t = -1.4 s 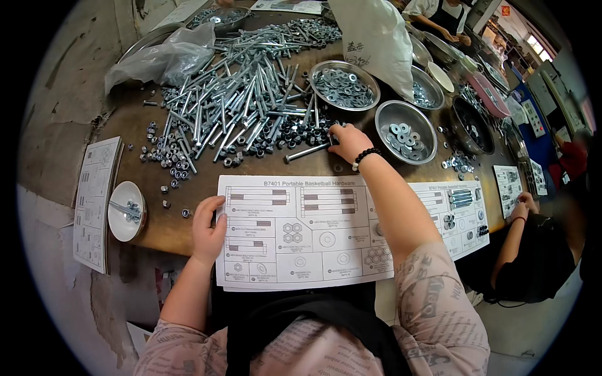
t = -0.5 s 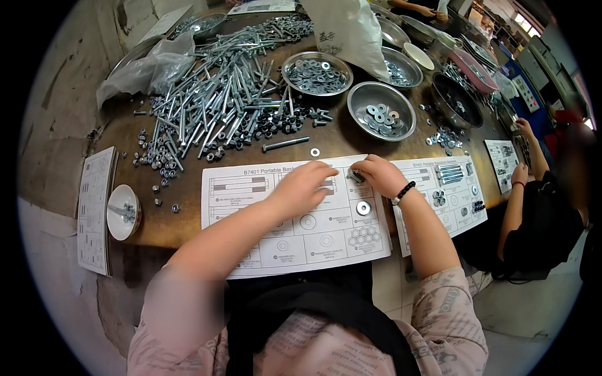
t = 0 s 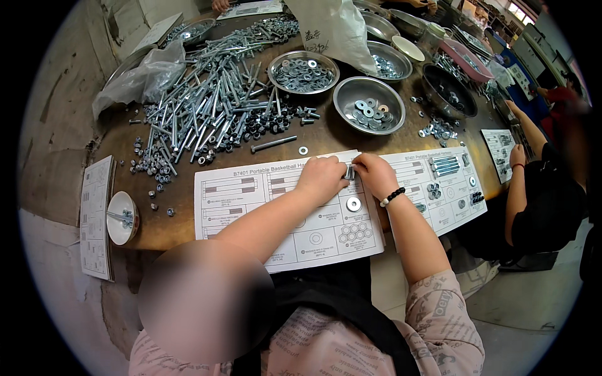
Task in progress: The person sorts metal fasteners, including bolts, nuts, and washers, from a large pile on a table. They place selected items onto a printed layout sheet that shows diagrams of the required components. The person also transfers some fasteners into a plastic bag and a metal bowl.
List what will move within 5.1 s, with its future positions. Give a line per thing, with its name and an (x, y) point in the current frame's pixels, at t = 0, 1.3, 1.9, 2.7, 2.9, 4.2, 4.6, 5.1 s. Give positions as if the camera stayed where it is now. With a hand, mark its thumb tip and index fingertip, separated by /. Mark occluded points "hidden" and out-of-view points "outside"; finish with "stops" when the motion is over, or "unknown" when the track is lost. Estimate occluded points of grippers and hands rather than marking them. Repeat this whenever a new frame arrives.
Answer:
long hex bolt: (274, 144) (271, 144) (253, 143) (256, 147) (259, 141) (312, 173) (295, 174) (303, 174)
bunch of long hex bolts: hidden (216, 135) (208, 133) (202, 127) (223, 137) (289, 186) (291, 188) (304, 184)
left hand: (345, 184)/(339, 177) (232, 142)/(214, 138) (223, 140)/(214, 134) (200, 132)/(201, 132) (209, 151)/(211, 147) (277, 205)/(275, 184) (277, 202)/(276, 180) (299, 198)/(293, 172)
right hand: (355, 166)/(355, 164) (280, 145)/(278, 145) (252, 140)/(247, 137) (259, 145)/(255, 144) (263, 143)/(263, 138) (302, 183)/(305, 176) (318, 187)/(314, 183) (346, 152)/(325, 147)

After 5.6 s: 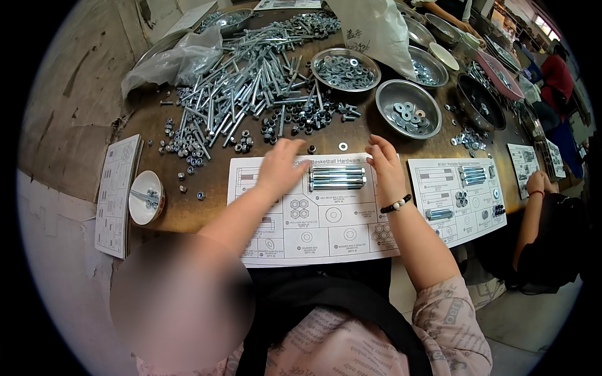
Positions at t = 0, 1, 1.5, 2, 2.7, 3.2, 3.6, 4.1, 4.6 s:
pair of black lock nuts: hidden (314, 136) (388, 204) (396, 232) stops
pair of black lock nuts: hidden (290, 144) (316, 164) (380, 232) stops
pair of black lock nuts: hidden hidden hidden hidden hidden (325, 125) (323, 126) (336, 136) (402, 217)
pair of black lock nuts: hidden hidden hidden hidden hidden (297, 124) (302, 122) (302, 130) (372, 205)
left hand: (306, 165)/(302, 144) (284, 154)/(291, 140) (315, 174)/(319, 164) (371, 233)/(380, 227) (324, 178)/(331, 166) (298, 135)/(299, 126) (298, 135)/(303, 126) (304, 136)/(302, 129) (368, 212)/(373, 204)
right hand: (373, 147)/(368, 138) (314, 142)/(313, 134) (385, 212)/(384, 200) (399, 239)/(397, 229) (392, 210)/(391, 197) (329, 137)/(326, 129) (325, 132)/(325, 131) (338, 142)/(340, 134) (402, 223)/(404, 214)

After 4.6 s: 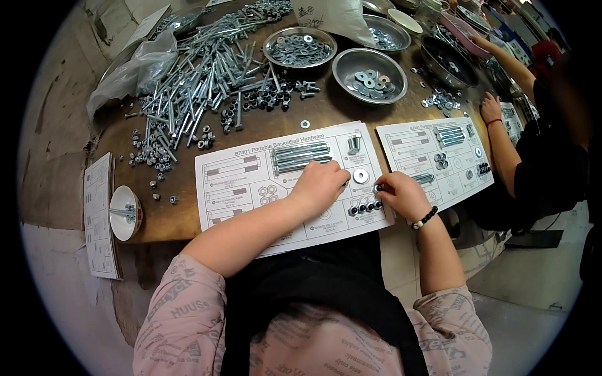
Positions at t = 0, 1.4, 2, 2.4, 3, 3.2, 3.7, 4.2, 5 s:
pair of black lock nuts: (379, 188) hidden hidden hidden hidden hidden hidden (368, 200) (368, 200)
pair of black lock nuts: (344, 180) hidden hidden hidden hidden hidden hidden (355, 203) (355, 203)
pair of large silver nuts: hidden hidden hidden (173, 192) (182, 192) (182, 193) (259, 188) (272, 200) (269, 200)
pair of large silver nuts: hidden hidden hidden (168, 200) (173, 203) (171, 205) (173, 196) (260, 180) (268, 189)
left hand: (341, 188)/(346, 178) (185, 188)/(176, 175) (184, 169)/(167, 157) (178, 200)/(170, 185) (182, 206)/(175, 195) (181, 207)/(175, 196) (183, 199)/(177, 190) (262, 184)/(263, 174) (257, 201)/(250, 180)
right hand: (380, 194)/(380, 184) (337, 190)/(332, 183) (303, 199)/(296, 193) (240, 200)/(237, 196) (195, 190)/(186, 182) (194, 188)/(186, 181) (271, 190)/(263, 184) (287, 204)/(286, 188) (289, 205)/(286, 179)

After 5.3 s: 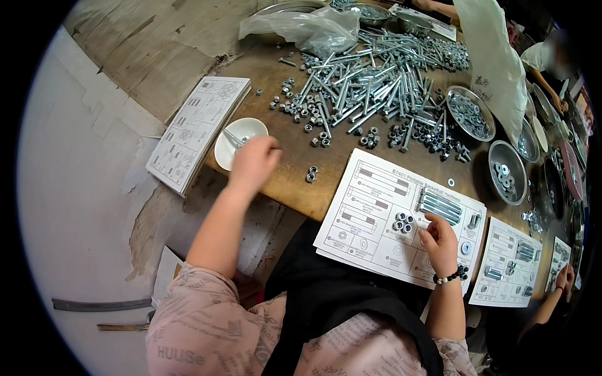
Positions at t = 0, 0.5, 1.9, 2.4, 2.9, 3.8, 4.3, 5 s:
small silver nut: hidden (248, 149) (342, 236) stops
pair of medium hex bolts: hidden hidden hidden hidden hidden (318, 86) (318, 99) (315, 99)
left hand: (278, 154)/(274, 149) (245, 158)/(237, 155) (300, 126)/(297, 116) (289, 90)/(287, 78) (286, 69)/(288, 65) (314, 87)/(319, 85) (312, 102)/(321, 99) (317, 105)/(321, 105)
right hand: (419, 234)/(425, 219) (422, 232)/(426, 222) (397, 254)/(399, 251) (397, 257)/(400, 256) stops

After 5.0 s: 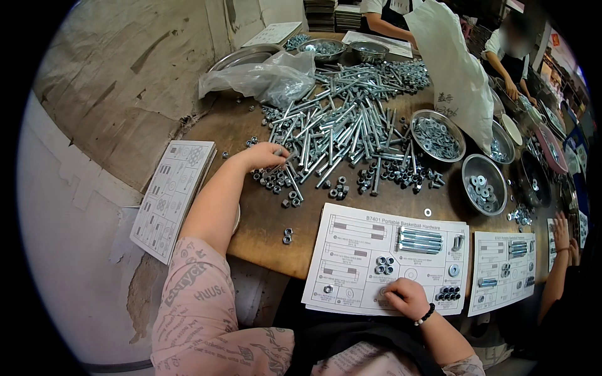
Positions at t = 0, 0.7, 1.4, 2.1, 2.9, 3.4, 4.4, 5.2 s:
pair of medium hex bolts: (280, 155) (316, 156) (261, 116) (261, 115) (262, 128) (350, 271) (343, 272) (341, 270)
left hand: (283, 161)/(288, 159) (312, 168)/(316, 159) (257, 119)/(262, 114) (259, 118)/(260, 118) (263, 132)/(262, 125) (342, 269)/(342, 260) (329, 271)/(334, 259) (314, 239)/(316, 231)

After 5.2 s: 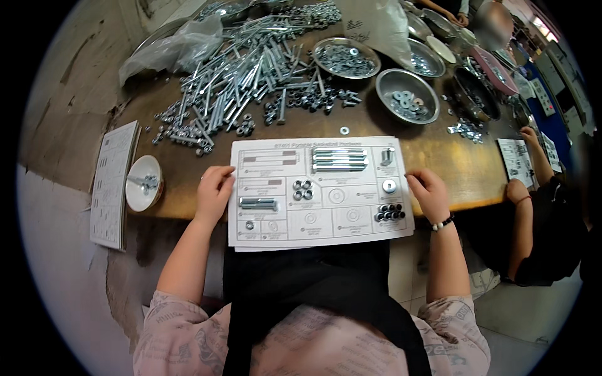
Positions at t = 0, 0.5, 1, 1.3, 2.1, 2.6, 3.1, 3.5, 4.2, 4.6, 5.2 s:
small stack of washers: hidden hidden (350, 69) (341, 59) (353, 60) (355, 78) (368, 148) (348, 206) (328, 202) (353, 213) (351, 215)
left hand: (232, 181)/(232, 172) (235, 183)/(229, 186) (233, 185)/(232, 188) (234, 187)/(233, 189) (236, 188)/(235, 188) (235, 185)/(234, 187) (231, 179)/(231, 180) (318, 216)/(320, 187) (333, 216)/(339, 197) (349, 221)/(359, 209) (230, 188)/(227, 174)
right hand: (409, 179)/(409, 176) (378, 113)/(379, 110) (350, 73)/(347, 66) (341, 66)/(341, 58) (350, 59)/(349, 56) (355, 77)/(350, 67) (376, 130)/(357, 125) (369, 177)/(335, 178) (415, 191)/(393, 177) (438, 201)/(428, 189) (413, 231)/(415, 217)

